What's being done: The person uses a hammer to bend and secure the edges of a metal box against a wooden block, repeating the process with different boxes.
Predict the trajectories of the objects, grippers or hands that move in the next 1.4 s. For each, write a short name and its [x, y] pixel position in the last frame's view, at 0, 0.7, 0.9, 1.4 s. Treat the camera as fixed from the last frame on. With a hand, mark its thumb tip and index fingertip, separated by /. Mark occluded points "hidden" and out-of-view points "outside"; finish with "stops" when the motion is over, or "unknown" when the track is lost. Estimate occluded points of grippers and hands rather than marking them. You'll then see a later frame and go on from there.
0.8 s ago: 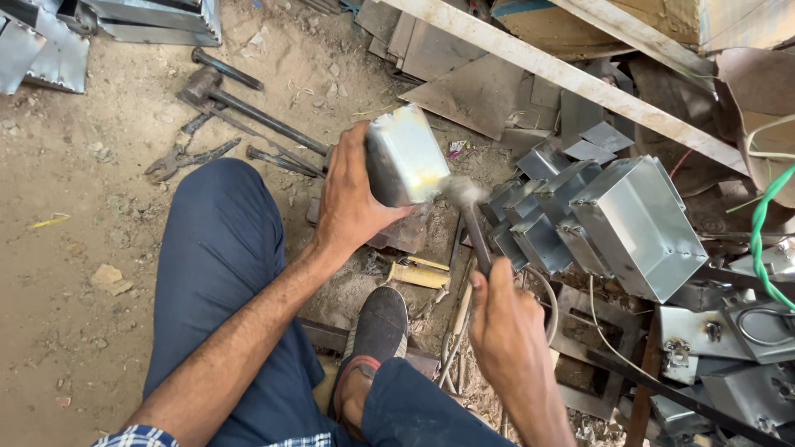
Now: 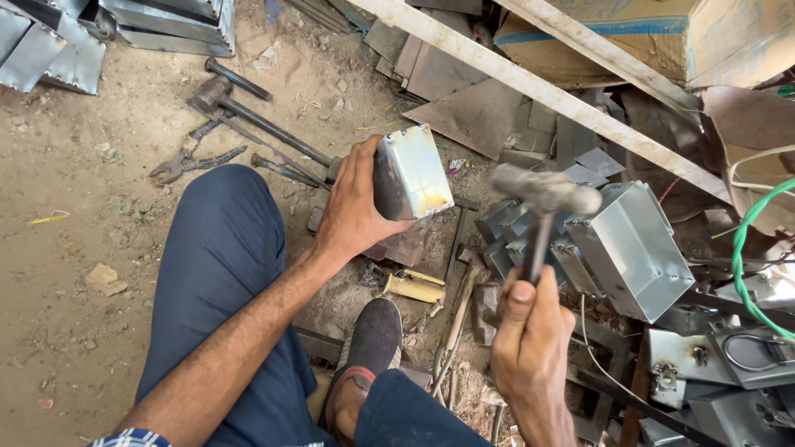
small galvanized metal box: [411, 174] [416, 177] [413, 176] [393, 168]
ball-peen hammer: [540, 236] [480, 179] [483, 168] [507, 264]
left hand: [413, 221]/[375, 135] [413, 224]/[381, 137] [413, 225]/[380, 134] [366, 186]/[422, 161]
right hand: [516, 280]/[503, 292] [487, 225]/[481, 247] [486, 214]/[483, 231] [498, 303]/[479, 319]

